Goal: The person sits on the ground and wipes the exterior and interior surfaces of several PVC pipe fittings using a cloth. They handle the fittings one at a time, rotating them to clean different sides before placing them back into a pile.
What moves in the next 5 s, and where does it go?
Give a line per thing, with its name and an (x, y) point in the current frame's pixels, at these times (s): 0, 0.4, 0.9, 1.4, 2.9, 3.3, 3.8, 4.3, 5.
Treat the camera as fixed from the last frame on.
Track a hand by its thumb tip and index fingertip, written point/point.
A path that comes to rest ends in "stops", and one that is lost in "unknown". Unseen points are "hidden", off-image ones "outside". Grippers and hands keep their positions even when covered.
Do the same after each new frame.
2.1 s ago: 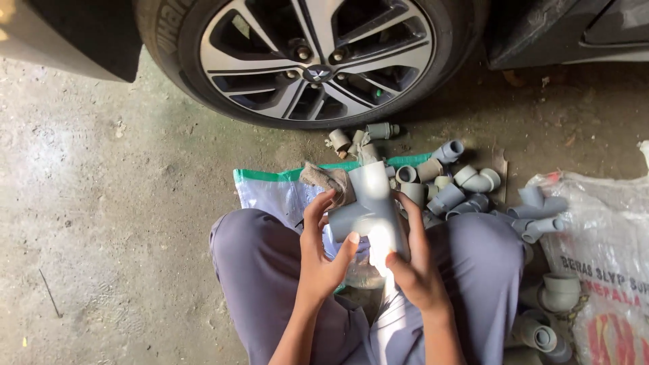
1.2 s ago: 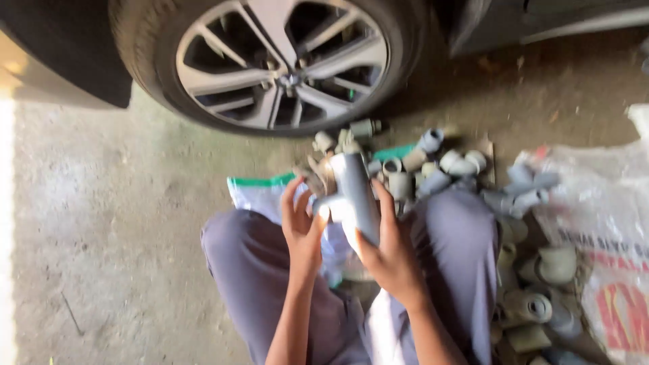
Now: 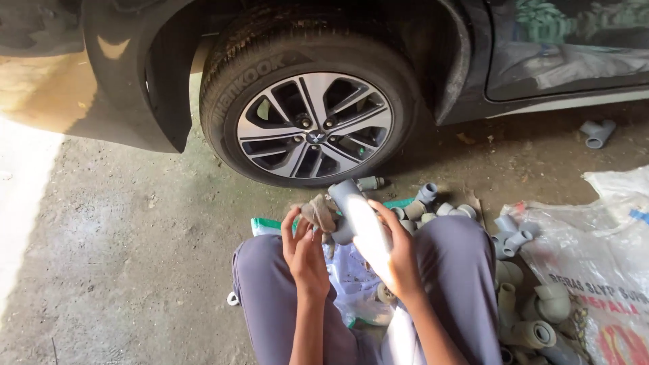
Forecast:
gray PVC tee fitting: (360, 225) (371, 257) (383, 288) (385, 244) (379, 228) (398, 235) (391, 231) (379, 220) (357, 193)
brownish cloth rag: (317, 215) (311, 245) (303, 303) (319, 257) (342, 243) (361, 240) (359, 243) (337, 221) (319, 197)
left hand: (312, 229)/(298, 205) (299, 267)/(290, 245) (289, 292)/(282, 266) (306, 256)/(305, 229) (327, 232)/(331, 201) (343, 229)/(352, 213) (364, 241)/(354, 222) (330, 210)/(330, 202) (326, 197)/(333, 204)
right hand: (352, 239)/(369, 199) (365, 278)/(380, 238) (387, 310)/(403, 267) (404, 236)/(402, 223) (392, 216)/(391, 204) (420, 232)/(414, 225) (408, 227)/(403, 227) (388, 208)/(384, 209) (369, 188)/(369, 189)

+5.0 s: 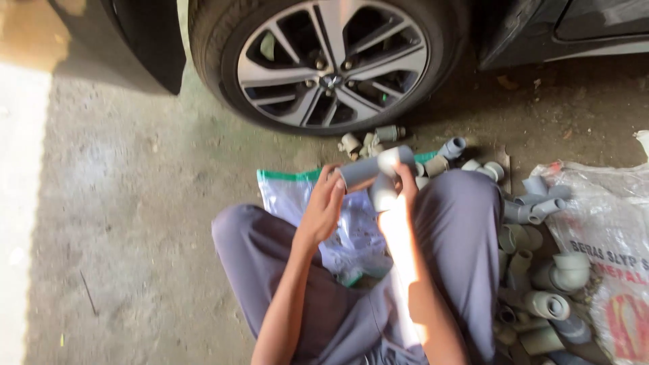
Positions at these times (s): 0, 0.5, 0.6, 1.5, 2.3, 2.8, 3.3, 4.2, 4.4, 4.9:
gray PVC tee fitting: (378, 170) (405, 219) (411, 231) (401, 225) (396, 193) (400, 160) (394, 200) (435, 234) (443, 246) (431, 244)
brownish cloth rag: (336, 179) (357, 248) (363, 260) (354, 252) (354, 236) (356, 178) (350, 214) (384, 249) (393, 269) (376, 283)
left hand: (343, 182)/(350, 187) (368, 252)/(367, 249) (369, 268)/(373, 249) (359, 255)/(369, 232) (365, 217)/(379, 223) (362, 189)/(360, 179) (363, 215)/(356, 207) (388, 262)/(385, 249) (398, 279)/(397, 267) (383, 265)/(373, 249)
right hand: (392, 166)/(392, 166) (422, 209)/(426, 201) (428, 222)/(431, 213) (415, 214)/(417, 209) (411, 182)/(421, 169) (417, 156)/(419, 151) (407, 188)/(404, 185) (465, 228)/(458, 226) (474, 236)/(461, 235) (457, 241)/(453, 242)

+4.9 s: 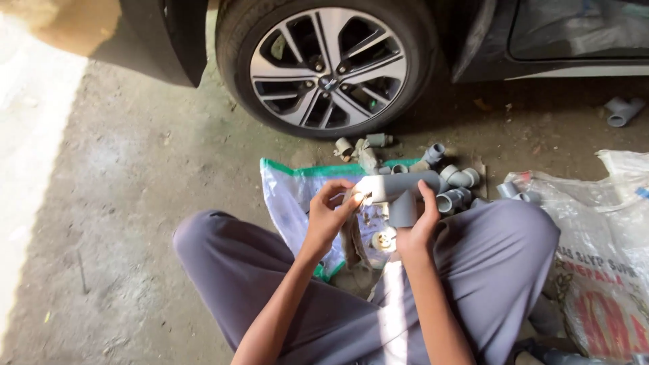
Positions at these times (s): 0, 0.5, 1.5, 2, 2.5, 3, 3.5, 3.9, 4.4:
gray PVC tee fitting: (400, 191) (390, 187) (375, 156) (381, 144) (361, 146) (347, 168) (360, 160) (362, 149) (369, 142)
brownish cloth rag: (352, 218) (335, 197) (337, 167) (340, 165) (340, 181) (356, 192) (396, 166) (330, 178) (405, 122)
left hand: (358, 202)/(350, 190) (353, 198)/(347, 188) (344, 170)/(346, 150) (351, 168)/(359, 156) (341, 159)/(340, 158) (329, 164)/(346, 174) (338, 146)/(340, 153) (340, 143)/(339, 135) (349, 147)/(346, 130)
right hand: (419, 184)/(418, 190) (404, 174)/(419, 167) (390, 145)/(389, 154) (395, 132)/(399, 134) (373, 145)/(398, 131) (370, 169)/(364, 160) (387, 162)/(382, 162) (388, 152)/(377, 150) (402, 110)/(393, 116)

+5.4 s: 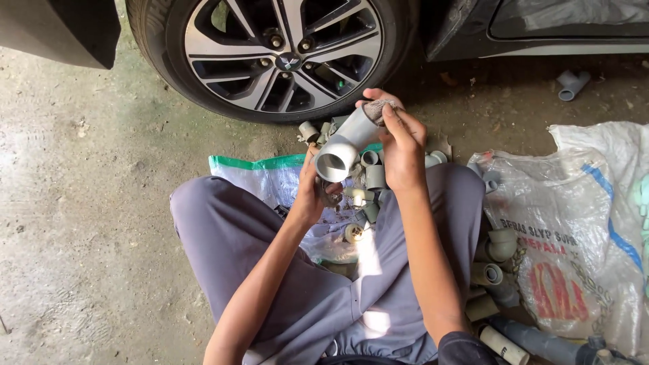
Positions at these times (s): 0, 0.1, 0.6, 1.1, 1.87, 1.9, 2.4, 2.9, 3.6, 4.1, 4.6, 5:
gray PVC tee fitting: (345, 147) (351, 146) (371, 158) (377, 167) (332, 203) (329, 199) (327, 169) (324, 206) (298, 168) (343, 186) (352, 187) (337, 191)
brownish cloth rag: (379, 111) (387, 107) (392, 107) (433, 117) (498, 190) (496, 190) (432, 171) (337, 172) (317, 167) (384, 195) (385, 172) (363, 182)
left hand: (321, 157)/(325, 161) (326, 157)/(332, 157) (362, 167)/(364, 144) (370, 187)/(369, 165) (321, 216)/(310, 196) (318, 214)/(307, 195) (318, 190)/(305, 168) (310, 207)/(309, 196) (285, 156)/(300, 169) (331, 173)/(340, 180) (341, 187)/(338, 169) (325, 190)/(320, 174)
right hand: (389, 104)/(367, 100) (395, 99)/(374, 95) (405, 90)/(382, 98) (462, 100)/(436, 99) (624, 196)/(630, 176) (621, 193)/(626, 179) (452, 158)/(422, 168) (325, 128)/(320, 138) (310, 175)/(312, 141) (385, 170)/(380, 148) (375, 160)/(365, 151) (361, 164)/(351, 161)

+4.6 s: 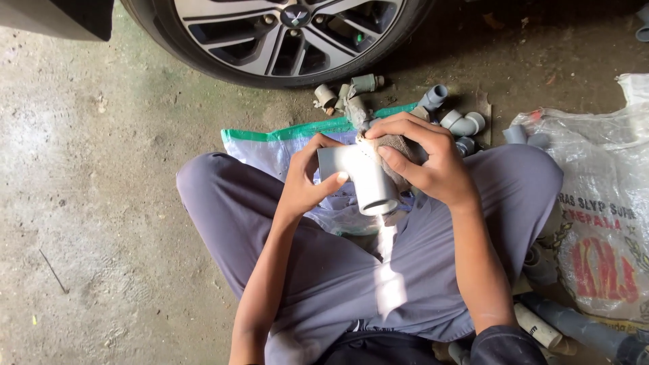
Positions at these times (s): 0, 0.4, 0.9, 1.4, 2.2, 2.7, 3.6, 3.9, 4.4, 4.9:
gray PVC tee fitting: (360, 174) (342, 179) (358, 217) (363, 260) (356, 204) (306, 146) (299, 143) (319, 136) (298, 125) (290, 125)
brownish cloth rag: (396, 162) (369, 173) (444, 250) (432, 333) (405, 200) (329, 138) (314, 150) (345, 134) (323, 144) (334, 142)
left hand: (346, 175)/(344, 153) (327, 179)/(324, 159) (356, 251)/(326, 213) (363, 297)/(329, 254) (333, 187)/(351, 156) (270, 143)/(297, 130) (262, 142)/(285, 136) (281, 132)/(296, 115) (264, 128)/(300, 142) (257, 130)/(292, 139)
right hand: (382, 148)/(372, 137) (368, 151)/(354, 149) (415, 227)/(429, 214) (411, 318)/(418, 307) (417, 111)/(383, 117) (369, 135)/(355, 140) (352, 167)/(352, 151) (363, 149)/(368, 142) (381, 159)/(368, 147) (404, 144)/(402, 139)

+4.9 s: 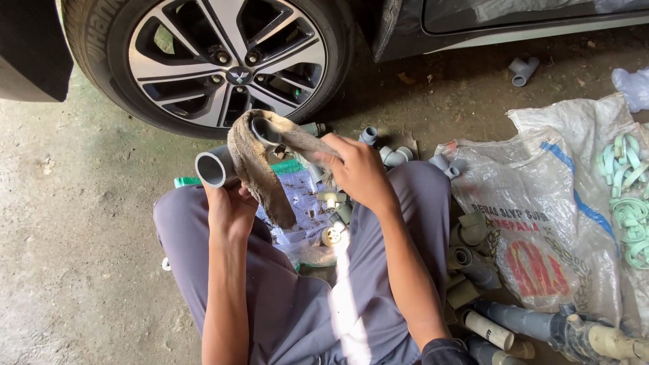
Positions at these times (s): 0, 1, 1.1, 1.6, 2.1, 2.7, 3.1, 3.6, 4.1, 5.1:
gray PVC tee fitting: (231, 156) (222, 145) (244, 146) (295, 215) (263, 248) (260, 280) (277, 204) (245, 150) (271, 170) (219, 169)
brownish cloth rag: (262, 157) (366, 116) (330, 131) (326, 172) (314, 181) (338, 177) (326, 114) (273, 164) (296, 165) (235, 164)
left hand: (201, 161)/(234, 168) (199, 161)/(227, 172) (214, 157)/(232, 169) (281, 197)/(285, 185) (254, 231)/(271, 221) (256, 259)/(263, 248) (254, 197)/(258, 184) (215, 152)/(219, 150) (258, 164)/(264, 162) (184, 170)/(207, 164)
right hand: (317, 153)/(318, 152) (348, 126)/(349, 105) (338, 131)/(337, 111) (344, 126)/(323, 108) (342, 116)/(329, 91) (383, 111)/(380, 85) (323, 135)/(314, 111) (276, 163)/(262, 143) (303, 149)/(281, 130) (274, 174)/(286, 184)

